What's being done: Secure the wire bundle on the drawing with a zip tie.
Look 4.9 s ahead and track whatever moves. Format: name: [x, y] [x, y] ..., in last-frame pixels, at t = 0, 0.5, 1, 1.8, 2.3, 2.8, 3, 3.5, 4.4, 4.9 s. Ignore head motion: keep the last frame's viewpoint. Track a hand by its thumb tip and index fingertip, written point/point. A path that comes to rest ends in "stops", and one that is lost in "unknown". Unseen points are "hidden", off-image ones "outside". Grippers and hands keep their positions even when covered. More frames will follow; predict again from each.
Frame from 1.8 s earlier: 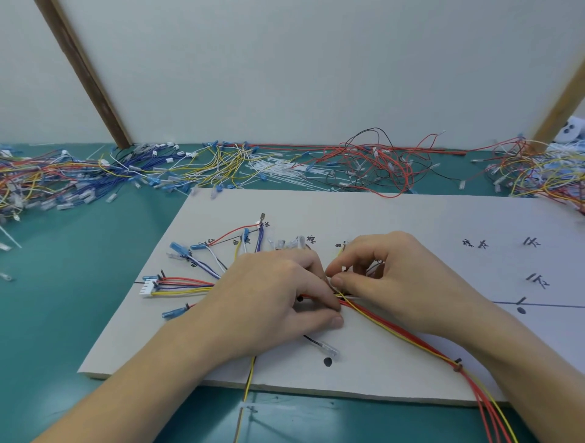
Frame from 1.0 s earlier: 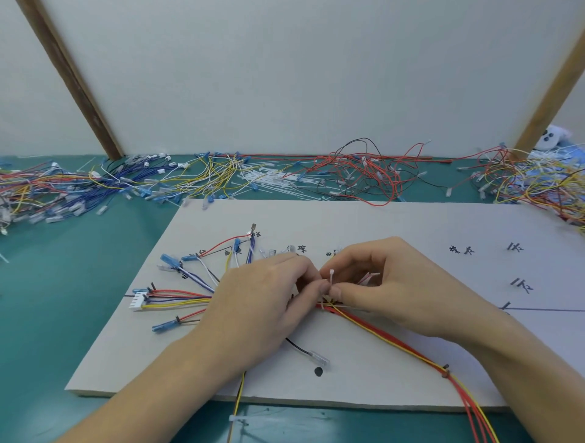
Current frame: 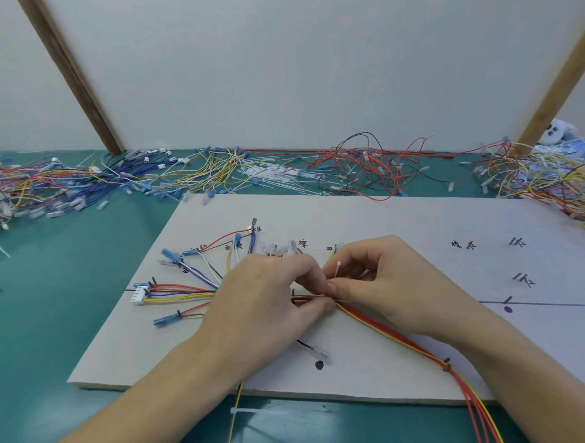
left hand: [333, 302]/[325, 292] [326, 293]/[334, 290] [326, 290]/[333, 286] [325, 288]/[336, 281] [321, 287]/[334, 281] [325, 285]/[335, 277] [323, 285]/[336, 273] [323, 284]/[334, 277] [323, 286]/[335, 281] [323, 283]/[327, 280]
right hand: [325, 287]/[326, 284] [333, 275]/[321, 272] [338, 271]/[329, 269] [338, 276]/[321, 278] [333, 263]/[324, 276] [335, 263]/[330, 274] [338, 264]/[330, 273] [337, 274]/[329, 274] [339, 274]/[331, 276] [333, 280]/[327, 282]

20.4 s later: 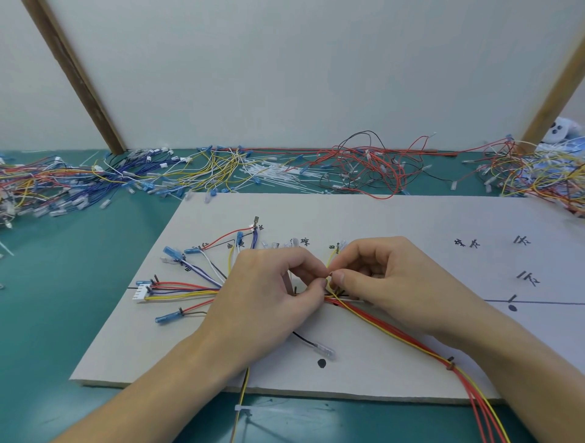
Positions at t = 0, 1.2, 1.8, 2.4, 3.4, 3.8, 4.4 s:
left hand: [320, 282]/[327, 282] [321, 282]/[330, 280] [323, 283]/[331, 281] [327, 279]/[334, 277] [326, 280]/[331, 280] [330, 286]/[334, 283] [334, 305]/[340, 281]
right hand: [334, 276]/[327, 272] [337, 276]/[328, 279] [335, 278]/[323, 279] [337, 269]/[331, 271] [340, 262]/[335, 265] [339, 260]/[337, 267] [343, 261]/[333, 261]

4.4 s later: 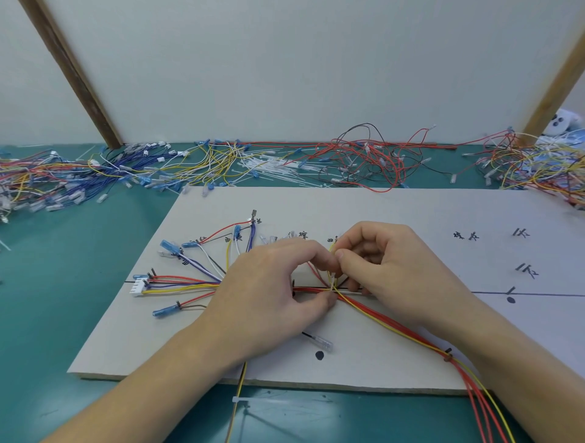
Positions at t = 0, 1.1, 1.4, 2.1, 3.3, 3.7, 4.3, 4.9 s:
left hand: [331, 298]/[338, 274] [332, 290]/[336, 276] [334, 289]/[335, 275] [335, 297]/[332, 275] [335, 291]/[331, 279] [327, 286]/[326, 281] [331, 277]/[331, 279] [335, 282]/[333, 284]

